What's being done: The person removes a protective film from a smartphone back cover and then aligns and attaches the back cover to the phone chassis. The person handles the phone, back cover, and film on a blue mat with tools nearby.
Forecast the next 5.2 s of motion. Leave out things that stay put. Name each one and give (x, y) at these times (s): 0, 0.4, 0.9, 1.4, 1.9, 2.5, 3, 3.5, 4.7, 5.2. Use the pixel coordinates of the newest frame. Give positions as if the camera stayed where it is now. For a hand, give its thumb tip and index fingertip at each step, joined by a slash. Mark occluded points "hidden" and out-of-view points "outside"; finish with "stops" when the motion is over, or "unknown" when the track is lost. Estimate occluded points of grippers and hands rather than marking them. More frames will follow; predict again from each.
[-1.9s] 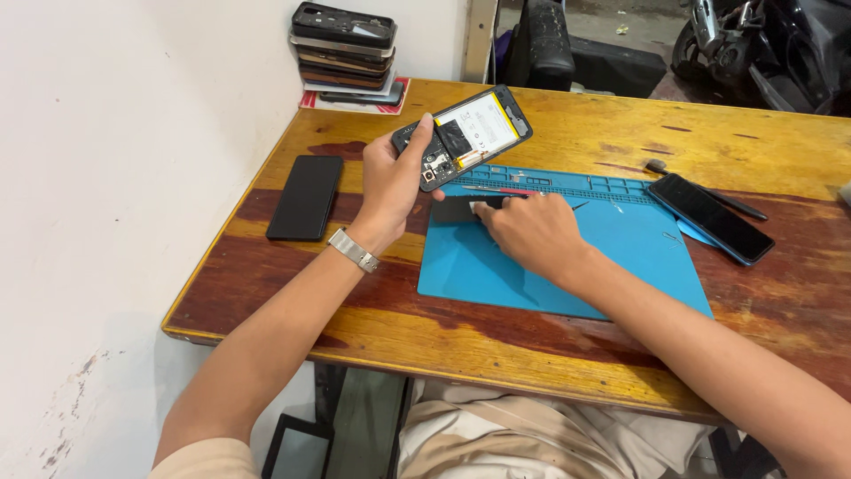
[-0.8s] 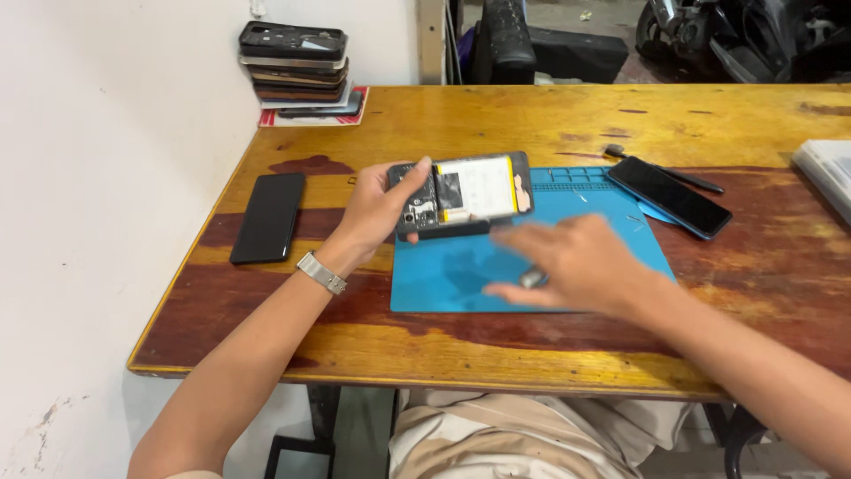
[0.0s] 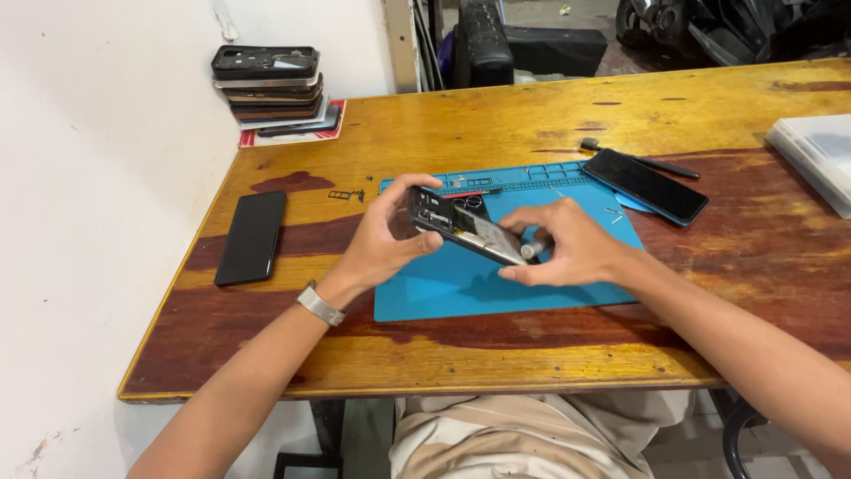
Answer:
opened smartphone chassis with exposed battery: (469, 229) (462, 239) (467, 244) (459, 252) (453, 248) (463, 233) (466, 239) stops
silver precision screwdriver: (536, 247) (529, 256) (558, 218) (577, 251) stops
left hand: (445, 242)/(443, 187) (444, 238)/(440, 224) (434, 232)/(427, 222) (431, 242)/(419, 231) (426, 217)/(433, 219) (412, 196)/(433, 195) (426, 237)/(449, 200) (423, 240)/(447, 202) (415, 234)/(430, 204) (455, 296)/(434, 202)
right hand: (507, 273)/(498, 234) (507, 278)/(499, 261) (540, 229)/(536, 216) (617, 181)/(608, 172) (535, 235)/(529, 177) (498, 272)/(486, 239) (476, 269)/(455, 192) (467, 257)/(447, 209) (466, 273)/(430, 203) (496, 279)/(446, 206)

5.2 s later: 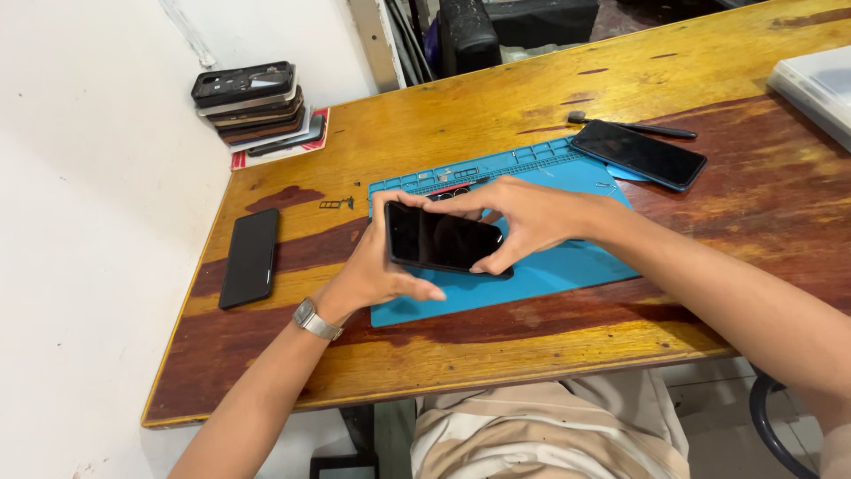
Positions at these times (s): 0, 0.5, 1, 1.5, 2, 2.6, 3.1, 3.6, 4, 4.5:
opened smartphone chassis with exposed battery: (447, 239) (443, 238) (441, 238) (391, 214) (405, 189) (405, 200) (388, 229) (391, 240) (403, 239) (410, 231)
left hand: (440, 296)/(411, 203) (445, 272)/(408, 201) (440, 271)/(406, 201) (357, 178)/(380, 209) (379, 182)/(361, 184) (383, 184)/(365, 184) (389, 198)/(359, 171) (397, 223)/(369, 167) (415, 215)/(368, 158) (442, 248)/(406, 181)
right hand: (481, 273)/(423, 206) (489, 276)/(421, 201) (504, 284)/(418, 202) (474, 247)/(443, 228) (468, 228)/(441, 206) (459, 253)/(434, 225) (438, 286)/(418, 243) (441, 294)/(412, 229) (451, 292)/(413, 233) (455, 289)/(420, 232)

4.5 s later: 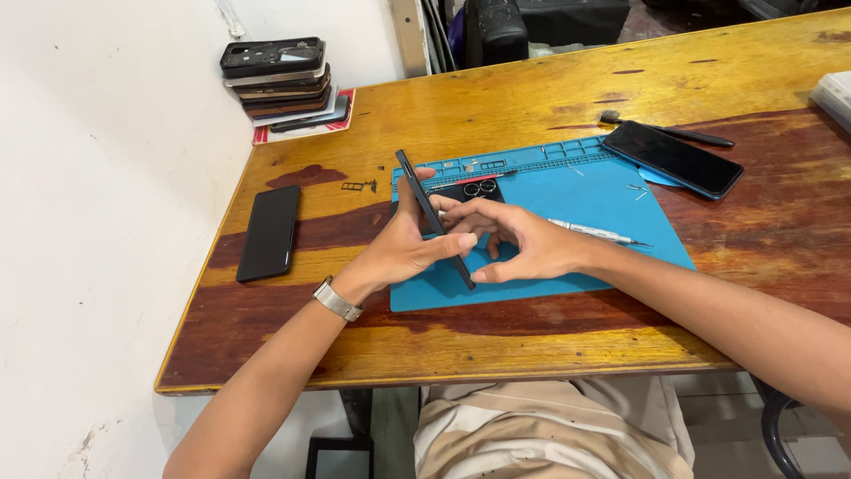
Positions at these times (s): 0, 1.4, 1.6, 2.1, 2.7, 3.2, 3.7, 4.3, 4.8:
opened smartphone chassis with exposed battery: (435, 220) (433, 223) (434, 221) (433, 213) (427, 208) (422, 183) (417, 176) (413, 192) (402, 198)
left hand: (468, 239)/(433, 170) (467, 246)/(435, 171) (454, 247)/(436, 179) (447, 233)/(445, 190) (419, 200)/(430, 192) (424, 181)/(422, 180) (425, 184)/(414, 175) (373, 160)/(429, 167) (388, 164)/(414, 177)
right hand: (477, 280)/(445, 222) (479, 289)/(442, 212) (478, 289)/(442, 212) (471, 287)/(450, 215) (479, 273)/(453, 220) (475, 224)/(459, 205) (487, 206)/(471, 189) (467, 251)/(459, 205) (466, 258)/(455, 226)

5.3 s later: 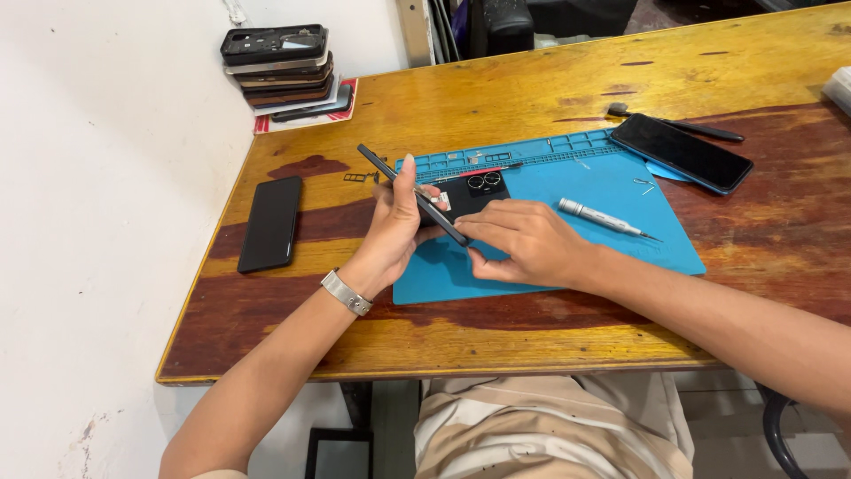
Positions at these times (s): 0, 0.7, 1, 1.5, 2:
opened smartphone chassis with exposed battery: (414, 196) (414, 194) (417, 195) (420, 194) (433, 187)
left hand: (407, 161)/(413, 181) (422, 167)/(424, 185) (431, 168)/(433, 195) (436, 175)/(410, 181) (468, 198)/(427, 170)
right hand: (474, 252)/(462, 226) (476, 250)/(463, 220) (475, 253)/(461, 226) (476, 257)/(470, 240) (474, 256)/(479, 236)

